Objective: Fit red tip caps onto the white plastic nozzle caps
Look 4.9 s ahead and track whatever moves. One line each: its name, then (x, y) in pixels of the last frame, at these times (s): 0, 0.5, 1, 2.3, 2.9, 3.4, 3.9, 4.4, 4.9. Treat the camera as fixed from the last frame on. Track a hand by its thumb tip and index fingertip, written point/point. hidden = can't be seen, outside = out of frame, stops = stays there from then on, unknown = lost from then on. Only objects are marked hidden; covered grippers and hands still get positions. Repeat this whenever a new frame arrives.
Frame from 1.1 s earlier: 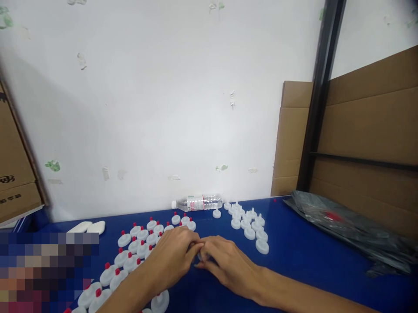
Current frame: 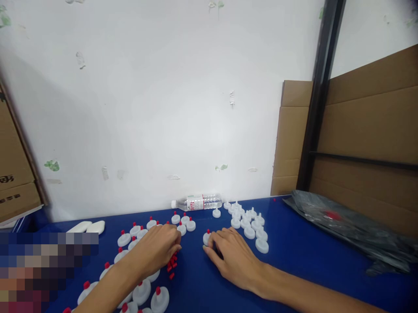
white plastic nozzle cap: (207, 239) (200, 214) stops
white plastic nozzle cap: (217, 213) (217, 213) (215, 214) (207, 243) (208, 245) (209, 245) (210, 248) (209, 252) (206, 249)
red tip cap: (208, 231) (200, 208) stops
left hand: (177, 244)/(175, 251) (175, 244)/(173, 252) (174, 244)/(173, 252) (171, 235)/(189, 235) (183, 244)/(199, 249) (195, 244)/(200, 249) (194, 246)/(195, 261) (197, 249)/(193, 267) (184, 230)/(179, 243)
right hand: (207, 246)/(209, 248) (211, 234)/(209, 222) (210, 235)/(211, 218) (207, 257)/(197, 255) (208, 257)/(202, 260) (218, 254)/(204, 262) (220, 261)/(203, 266) (218, 266)/(202, 272) (206, 258)/(198, 259)

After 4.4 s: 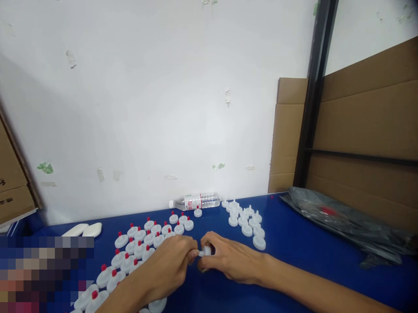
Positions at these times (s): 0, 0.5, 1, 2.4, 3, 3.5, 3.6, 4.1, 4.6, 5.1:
white plastic nozzle cap: (206, 251) (203, 248) (203, 246) (206, 222) stops
white plastic nozzle cap: (233, 221) (233, 221) (233, 221) hidden (202, 250) (204, 243) (204, 240) (205, 238) (207, 237) (207, 245)
red tip cap: (196, 253) (196, 245) hidden (206, 215) stops
left hand: (194, 248)/(191, 266) (181, 230)/(177, 243) (172, 240)/(174, 246) (180, 233)/(182, 238) (194, 237)/(199, 243) (194, 237)/(199, 248) (193, 236)/(197, 245) (193, 235)/(197, 244) (195, 236)/(195, 250) (197, 243)/(194, 260)
right hand: (215, 265)/(199, 271) (203, 257)/(195, 258) (204, 250)/(199, 246) (216, 241)/(210, 237) (205, 255)/(195, 253) (207, 255)/(193, 256) (208, 252)/(194, 252) (210, 248)/(197, 250) (210, 247)/(197, 252) (211, 256)/(200, 266)

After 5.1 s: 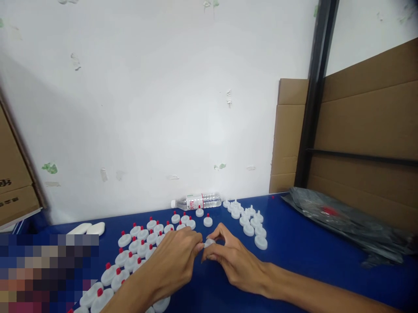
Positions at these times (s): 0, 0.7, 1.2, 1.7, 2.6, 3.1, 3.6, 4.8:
white plastic nozzle cap: (210, 244) (205, 250) (204, 228) stops
white plastic nozzle cap: (236, 214) (236, 214) (236, 214) (234, 213) (209, 247) (209, 249) (209, 246) (205, 251)
red tip cap: (202, 238) (204, 241) (204, 221) stops
left hand: (200, 242)/(198, 259) (166, 233)/(168, 247) (166, 241)/(172, 242) (166, 241)/(170, 244) (187, 237)/(191, 240) (198, 247)/(200, 251) (196, 243)/(200, 248) (173, 233)/(173, 245)
right hand: (214, 255)/(203, 264) (208, 255)/(208, 250) (208, 252)/(203, 244) (223, 225)/(225, 214) (209, 257)/(197, 237) (207, 261)/(197, 236) (217, 254)/(198, 230) (206, 262)/(204, 256)

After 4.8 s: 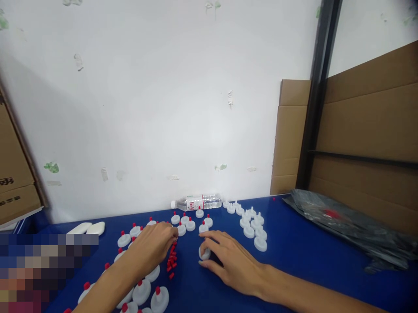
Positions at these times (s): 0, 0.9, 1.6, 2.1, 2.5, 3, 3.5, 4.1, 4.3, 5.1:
white plastic nozzle cap: (204, 252) (199, 245) (196, 238) stops
white plastic nozzle cap: (245, 223) (245, 223) (233, 226) (224, 229) (225, 230) (217, 236) (211, 241) (206, 254) (206, 256) (211, 244)
left hand: (172, 234)/(172, 246) (174, 242)/(175, 250) (172, 244)/(177, 252) (176, 239)/(177, 252) (174, 240)/(175, 253) (174, 244)/(176, 254) (178, 238)/(178, 250) (197, 237)/(201, 243) (200, 247)/(204, 254) (196, 246)/(200, 240)
right hand: (205, 264)/(203, 258) (206, 260)/(198, 257) (220, 234)/(225, 222) (213, 245)/(214, 235) (217, 244)/(216, 234) (221, 244)/(212, 244) (223, 251)/(203, 252) (205, 263)/(205, 250) (205, 267)/(207, 255) (210, 255)/(207, 241)

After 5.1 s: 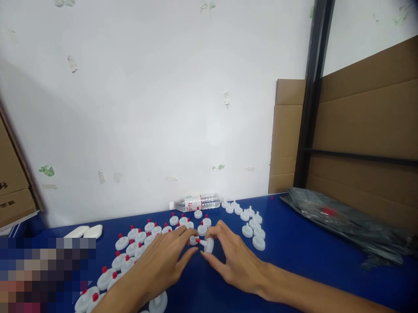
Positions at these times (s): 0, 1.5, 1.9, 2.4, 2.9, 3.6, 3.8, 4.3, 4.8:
white plastic nozzle cap: (208, 245) (205, 252) (205, 244) (213, 229) stops
white plastic nozzle cap: (247, 231) (247, 231) (247, 231) (247, 231) (233, 238) (209, 250) (206, 251) (207, 255) (205, 263)
red tip cap: (198, 240) (196, 248) (206, 236) (214, 222) stops
left hand: (194, 247)/(198, 241) (182, 237)/(179, 249) (168, 236)/(167, 248) (166, 243)/(169, 254) (173, 236)/(174, 244) (188, 242)/(196, 246) (192, 248)/(199, 254) (191, 253)/(197, 261) (187, 234)/(183, 251)
right hand: (208, 255)/(205, 242) (204, 258)/(201, 256) (208, 248)/(210, 248) (210, 245)/(208, 237) (232, 233)/(229, 230) (211, 259)/(198, 235) (208, 263)/(197, 235) (212, 265)/(193, 241) (201, 277)/(201, 271)

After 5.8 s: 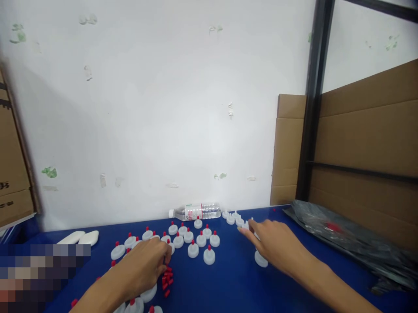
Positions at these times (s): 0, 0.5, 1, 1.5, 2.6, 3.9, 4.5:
white plastic nozzle cap: (261, 259) (235, 262) (227, 269) (224, 278) (220, 305) (233, 249) (223, 224)
red tip cap: hidden hidden hidden (214, 275) hidden hidden (223, 218)
left hand: (158, 265)/(165, 268) (175, 249)/(177, 254) (186, 269)/(196, 280) (203, 277)/(219, 280) (203, 297)/(201, 311) (177, 253)/(171, 266) (172, 268)/(170, 276)
right hand: (241, 228)/(252, 235) (234, 273)/(226, 259) (223, 279)/(217, 264) (217, 297)/(216, 278) outside/(219, 307) (232, 242)/(236, 253) (249, 237)/(251, 238)

